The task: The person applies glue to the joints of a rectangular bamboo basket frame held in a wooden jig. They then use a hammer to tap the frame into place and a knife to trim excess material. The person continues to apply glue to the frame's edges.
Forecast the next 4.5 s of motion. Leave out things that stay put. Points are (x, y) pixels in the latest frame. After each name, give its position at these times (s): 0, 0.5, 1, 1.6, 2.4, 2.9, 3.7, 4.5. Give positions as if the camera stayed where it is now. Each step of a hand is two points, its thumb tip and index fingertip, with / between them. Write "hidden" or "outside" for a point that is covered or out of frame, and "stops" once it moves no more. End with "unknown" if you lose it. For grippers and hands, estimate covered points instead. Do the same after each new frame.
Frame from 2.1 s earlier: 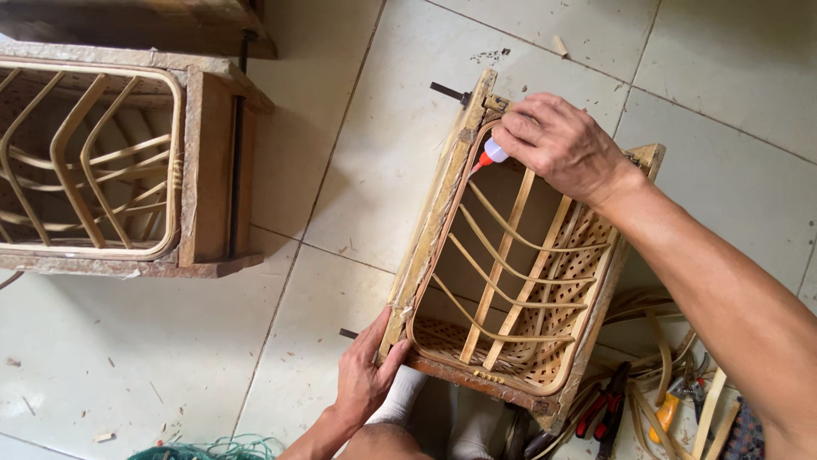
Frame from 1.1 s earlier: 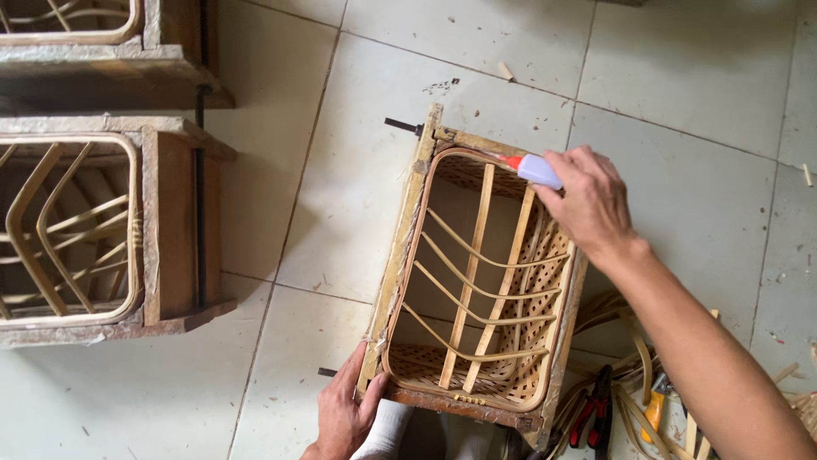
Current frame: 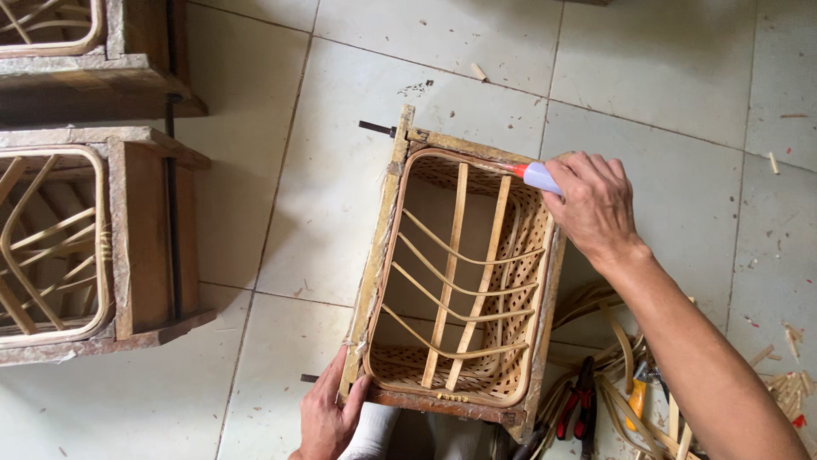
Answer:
wooden jig holding a bamboo basket: (457, 279) (461, 276) (458, 273) (459, 264) (464, 265) (464, 256) (465, 259) (475, 249)
small glue bottle with red nozzle: (539, 176) (562, 187) (608, 230) (569, 266) (573, 247) (564, 339) (554, 407) (554, 414)
left hand: (364, 379)/(344, 345) (365, 378)/(348, 346) (366, 375)/(349, 343) (371, 369)/(355, 341) (374, 372)/(359, 342) (379, 370)/(362, 339) (383, 375)/(364, 342) (406, 381)/(372, 335)
right hand: (545, 187)/(546, 171) (570, 202)/(573, 180) (600, 250)/(609, 238) (577, 267)/(560, 276) (582, 247)/(564, 260) (575, 341)/(554, 348) (562, 410)/(544, 409) (558, 431)/(563, 400)

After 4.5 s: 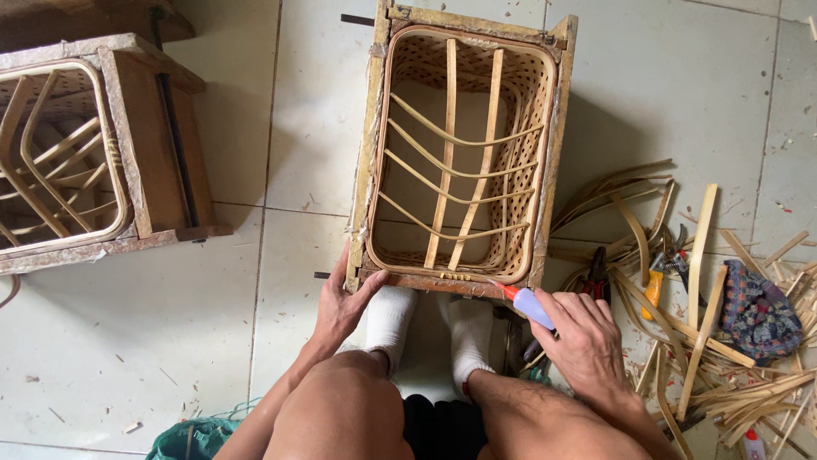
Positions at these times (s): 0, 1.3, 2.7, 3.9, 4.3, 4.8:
wooden jig holding a bamboo basket: (462, 153) (478, 149) (465, 174) (454, 194) (451, 203) (457, 208)
small glue bottle with red nozzle: (531, 305) (454, 282) (541, 119) (631, 89) (637, 170) (659, 121)
left hand: (385, 275)/(354, 237) (391, 283)/(355, 237) (350, 261)/(352, 244) (362, 64)/(370, 85) (379, 27)/(398, 61) (378, 13)/(411, 45)
right hand: (535, 322)/(541, 291) (462, 296)/(460, 269) (535, 140)/(544, 106) (613, 109)/(631, 94) (623, 166)/(640, 170) (577, 99)/(544, 111)

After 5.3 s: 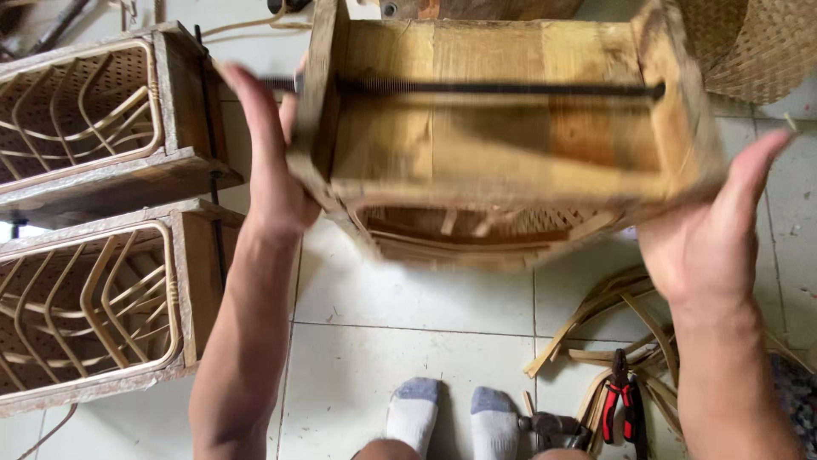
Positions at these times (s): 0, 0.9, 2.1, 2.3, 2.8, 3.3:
wooden jig holding a bamboo basket: (498, 134) (442, 244) (446, 249) (450, 252) (453, 258) (459, 257)
knife with dark blade: hidden hidden (556, 392) (555, 386) (575, 388) (561, 393)
left hand: (252, 102)/(317, 74) (396, 409)/(388, 398) (472, 366)/(495, 333) (476, 368)/(497, 337) (478, 372)/(504, 341) (483, 372)/(505, 342)
right hand: (747, 167)/(662, 117) (614, 417)/(623, 409) (545, 411)/(532, 363) (545, 397)/(536, 367) (544, 383)/(532, 366) (549, 402)/(532, 364)

